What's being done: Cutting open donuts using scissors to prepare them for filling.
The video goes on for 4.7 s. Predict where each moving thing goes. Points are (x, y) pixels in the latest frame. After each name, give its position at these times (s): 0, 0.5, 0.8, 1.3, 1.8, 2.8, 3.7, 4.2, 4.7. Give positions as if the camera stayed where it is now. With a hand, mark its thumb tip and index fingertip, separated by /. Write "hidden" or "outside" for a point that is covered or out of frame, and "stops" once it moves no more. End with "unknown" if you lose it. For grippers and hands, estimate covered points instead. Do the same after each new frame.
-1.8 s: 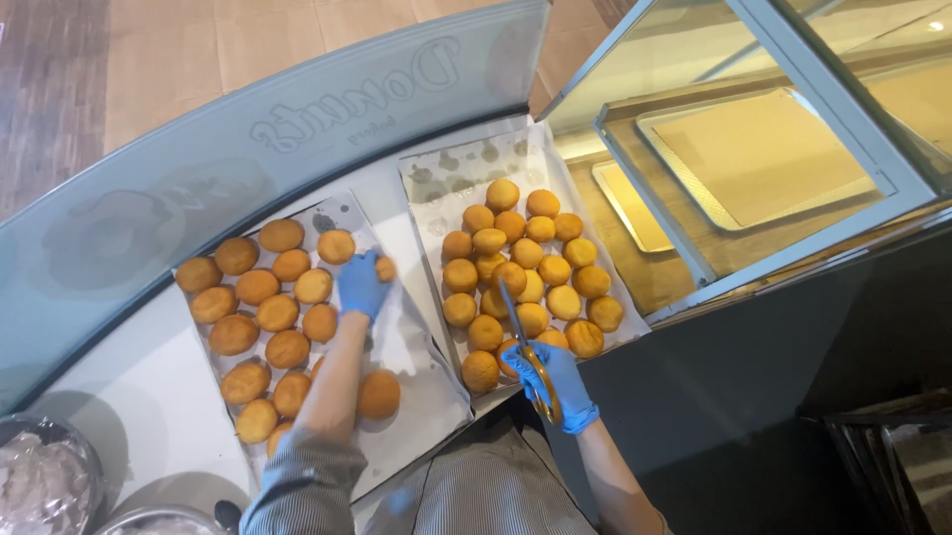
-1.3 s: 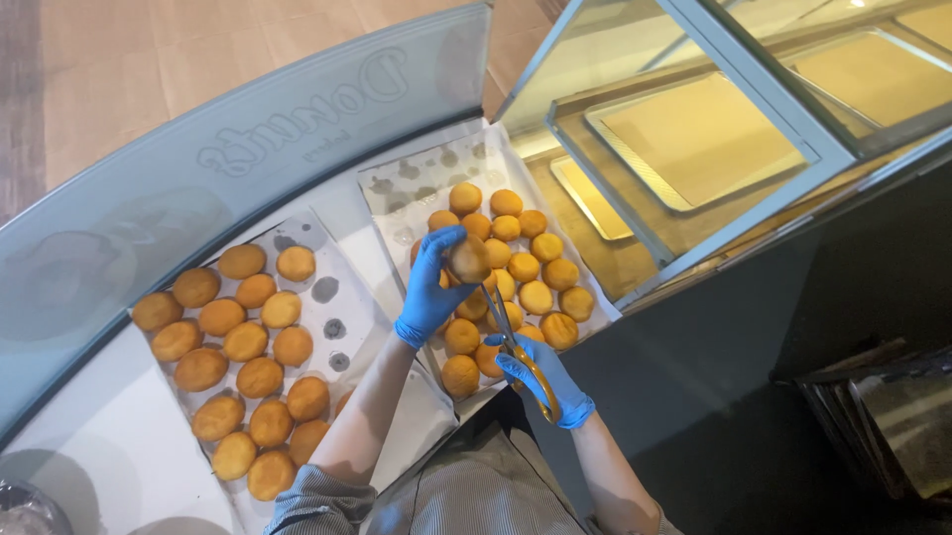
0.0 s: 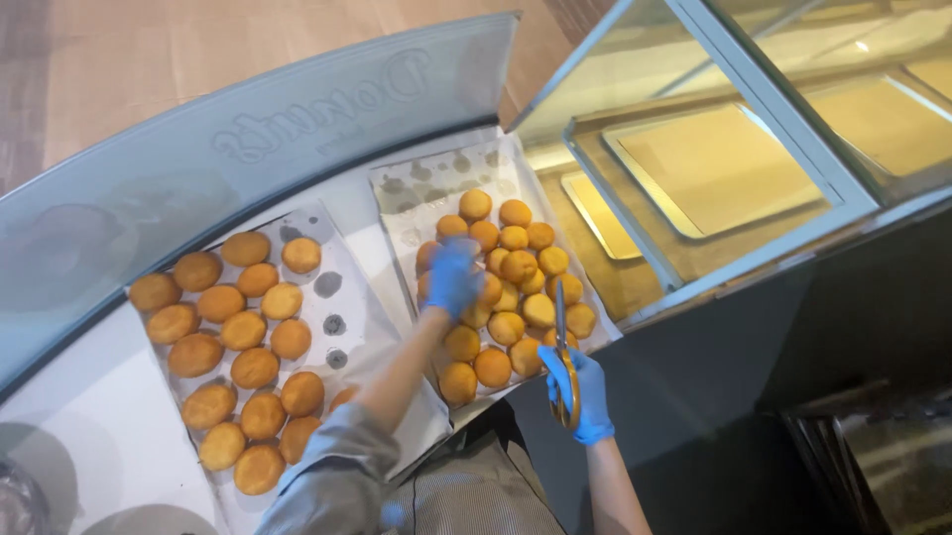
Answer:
gold-handled scissors: (562, 351) (532, 350) (524, 353) (551, 356) (535, 347) (551, 361) (513, 373) (504, 366) (500, 343)
round golden donut: (302, 254) (314, 260) (452, 239) (533, 250) (523, 287) (519, 309) stops
large brown donut: (347, 403) (347, 403) (347, 403) (347, 403) (347, 403) (350, 406) (431, 294) (473, 295) (460, 290)
left hand: (481, 271)/(475, 251) (327, 270)/(301, 247) (458, 264)/(432, 219) (528, 279)/(514, 222) (527, 322)/(514, 262) (365, 395)/(367, 380) (442, 328)/(419, 281) (480, 319)/(458, 266) (461, 310)/(436, 251)
right hand: (544, 351)/(543, 356) (515, 352)/(516, 360) (509, 359)/(500, 344) (536, 363)/(525, 343) (515, 347)/(515, 352) (539, 369)/(532, 372) (495, 389)/(487, 365) (483, 378)/(475, 351) (478, 344)/(482, 358)

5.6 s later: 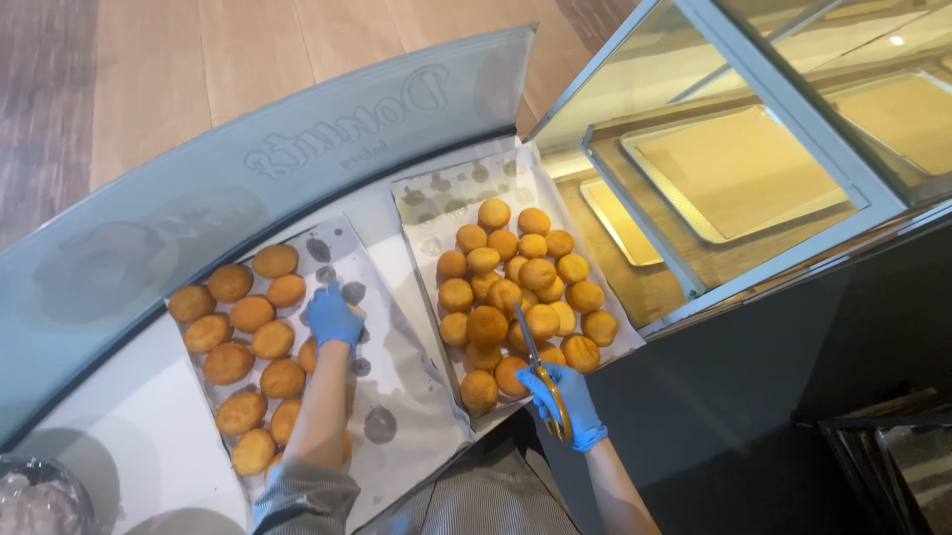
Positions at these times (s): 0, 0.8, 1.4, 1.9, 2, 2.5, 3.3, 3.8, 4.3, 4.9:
gold-handled scissors: (538, 369) (516, 372) (529, 371) (524, 365) (527, 363) (528, 373) (581, 389) (474, 358) (449, 332) (495, 362)
round golden donut: (333, 314) (485, 275) (516, 309) (510, 308) (514, 305) (512, 318) (503, 290) stops
round golden donut: (275, 260) (275, 260) (275, 260) (275, 260) (275, 260) (275, 260) (275, 260) (276, 249) (314, 248) (416, 249)
left hand: (357, 306)/(340, 284) (494, 299)/(475, 238) (514, 338)/(505, 283) (507, 328)/(494, 276) (499, 321)/(490, 267) (488, 330)/(511, 310) (481, 287)/(477, 265) (307, 267)/(270, 249) (353, 267)/(332, 249) (457, 294)/(435, 235)
right hand: (521, 374)/(528, 383) (494, 388)/(487, 367) (501, 372)/(495, 346) (508, 367)/(494, 363) (511, 359)/(505, 377) (509, 383)/(516, 397) (561, 392)/(563, 398) (454, 375)/(459, 367) (430, 346)/(438, 343) (474, 375)/(466, 356)

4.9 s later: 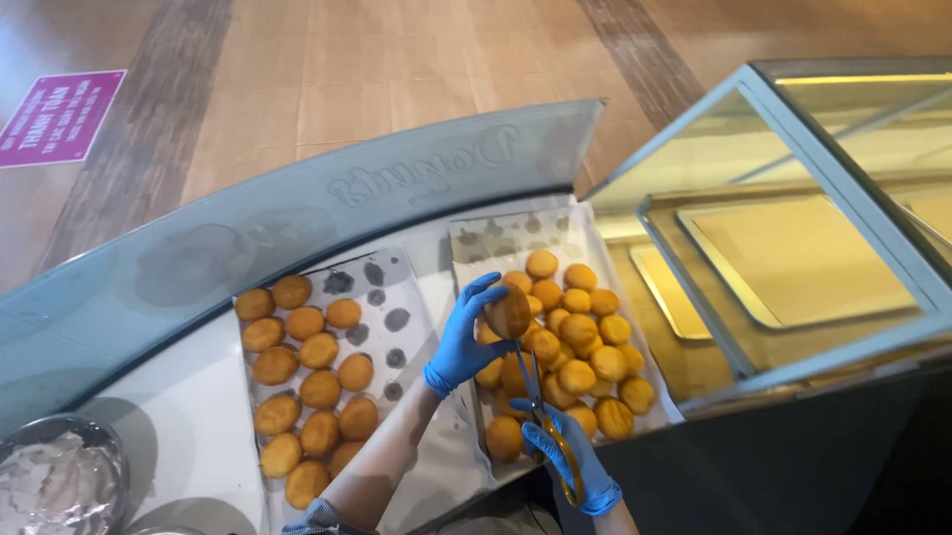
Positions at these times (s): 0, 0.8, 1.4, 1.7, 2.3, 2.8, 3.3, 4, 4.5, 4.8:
gold-handled scissors: (543, 419) (555, 438) (576, 429) (567, 413) (575, 427) (650, 464) (699, 493) (603, 439) (601, 427) (591, 424)
round golden donut: (506, 309) (548, 386) (555, 292) (552, 281) stops
round golden donut: (344, 314) (344, 314) (344, 314) (344, 314) (552, 325) (664, 353) (729, 419) (529, 325) stops
round golden donut: (292, 291) (292, 291) (292, 291) (292, 291) (292, 291) (292, 291) (292, 291) (292, 291) (292, 291) (319, 278)
left hand: (515, 345)/(505, 288) (543, 402)/(522, 339) (551, 305)/(553, 281) (401, 280)/(389, 268) (542, 352)/(531, 302) (644, 378)/(638, 320) (694, 440)/(713, 392) (515, 338)/(523, 303) (458, 302)/(452, 289) (338, 275)/(306, 257)
right hand: (522, 428)/(513, 407) (534, 441)/(529, 432) (555, 428)/(559, 441) (551, 417)/(550, 424) (560, 438)/(551, 417) (628, 470)/(620, 440) (669, 480)/(672, 462) (582, 442)/(589, 458) (582, 430)/(581, 440) (574, 427)/(574, 433)

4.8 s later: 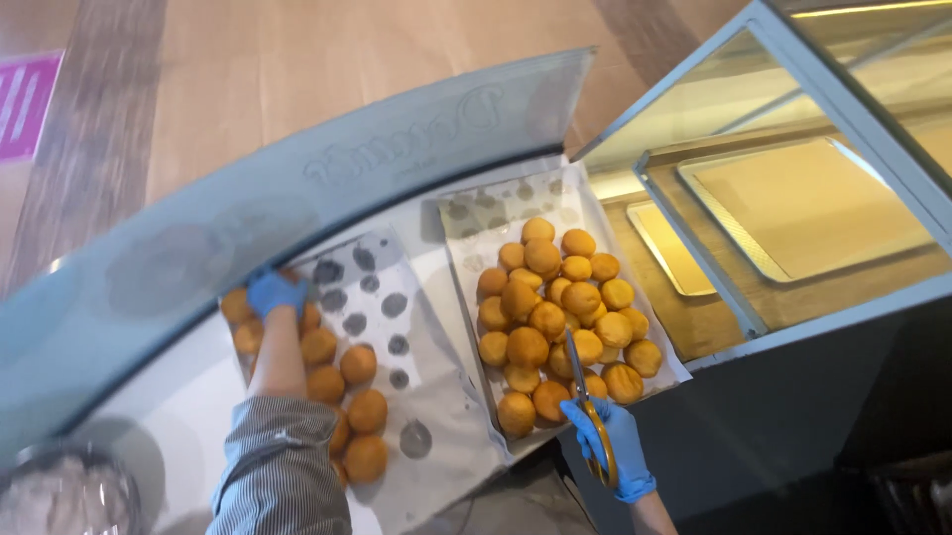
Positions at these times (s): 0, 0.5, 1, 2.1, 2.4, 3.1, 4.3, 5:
gold-handled scissors: (585, 401) (567, 411) (573, 424) (612, 421) (623, 424) (562, 398) (635, 421) (592, 408)
round golden donut: (283, 284) (322, 287) (517, 308) (582, 284) (587, 266) stops
round golden donut: (357, 364) (357, 364) (357, 364) (357, 364) (357, 364) (371, 362) (642, 362) (576, 342)
left hand: (305, 275)/(266, 261) (327, 287)/(315, 276) (524, 330)/(499, 270) (559, 294)/(568, 258) (568, 280)/(567, 257) (377, 364)/(359, 345) (619, 389)/(616, 335) (558, 360)/(537, 299)
right hand: (568, 407)/(569, 412) (545, 420)/(546, 422) (551, 435)/(538, 403) (591, 425)/(593, 436) (603, 432)/(602, 434) (546, 411)/(548, 408) (613, 426)/(608, 402) (575, 419)/(574, 423)

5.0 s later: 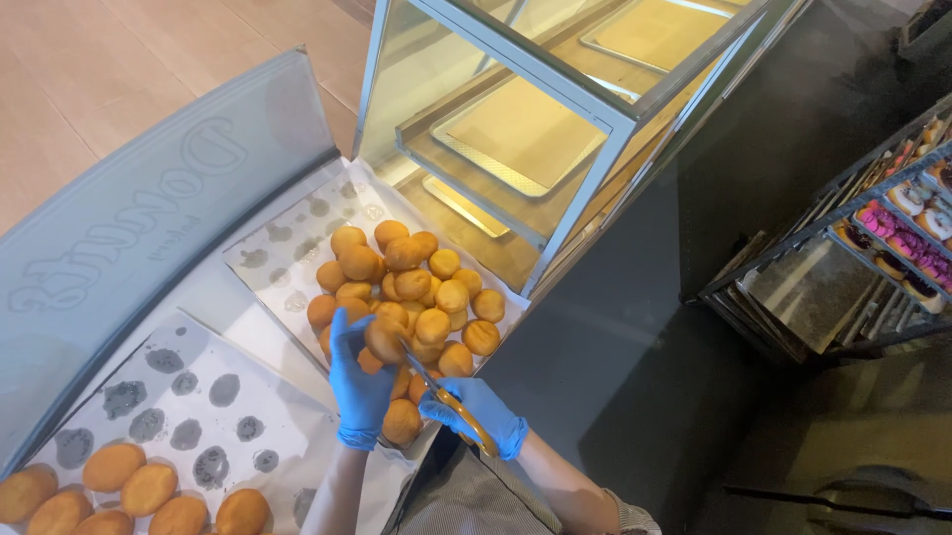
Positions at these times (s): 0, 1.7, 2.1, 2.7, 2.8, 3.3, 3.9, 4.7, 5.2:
gold-handled scissors: (437, 391) (436, 386) (433, 387) (445, 393) (448, 394) (451, 390) (437, 384) (530, 395) (457, 388)
round golden donut: (387, 339) (292, 280) stops
round golden donut: (113, 467) hidden (220, 401) (366, 298) (361, 296) (399, 326) (391, 338) (408, 259) hidden
right hand: (420, 410)/(429, 412) (418, 405)/(431, 412) (416, 409)/(426, 412) (420, 417)/(416, 384) (424, 417)/(419, 385) (425, 412)/(426, 383) (416, 408)/(429, 403) (507, 403)/(519, 412) (441, 409)/(450, 403)

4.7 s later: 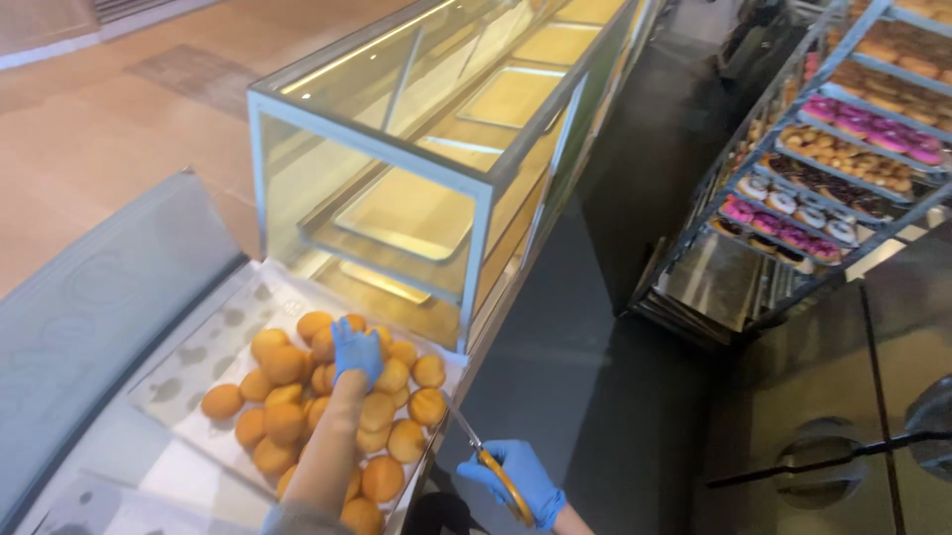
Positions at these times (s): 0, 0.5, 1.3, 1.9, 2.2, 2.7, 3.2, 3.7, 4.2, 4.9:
gold-handled scissors: (482, 453) (404, 472) (354, 485) (378, 507) (358, 522) (346, 494) (350, 472) (324, 521) outside (418, 501)
round golden donut: hidden hidden (192, 468) (246, 519) (243, 531) (192, 438) stops
round golden donut: outside outside outside outside outside outside outside outside outside (261, 528)
left hand: (375, 345)/(371, 333) (277, 508)/(260, 472) (252, 472)/(189, 448) (330, 485)/(256, 455) (318, 504)/(245, 485) (226, 438)/(201, 418) outside (176, 526)/(105, 528) outside/(194, 532) (303, 526)/(258, 514)
right hand: (461, 469)/(476, 475) (390, 500)/(401, 489) (343, 526)/(338, 509) outside/(337, 510) outside/(338, 529) (327, 528)/(347, 518) (336, 499)/(343, 493) outside outside (402, 522)/(415, 522)

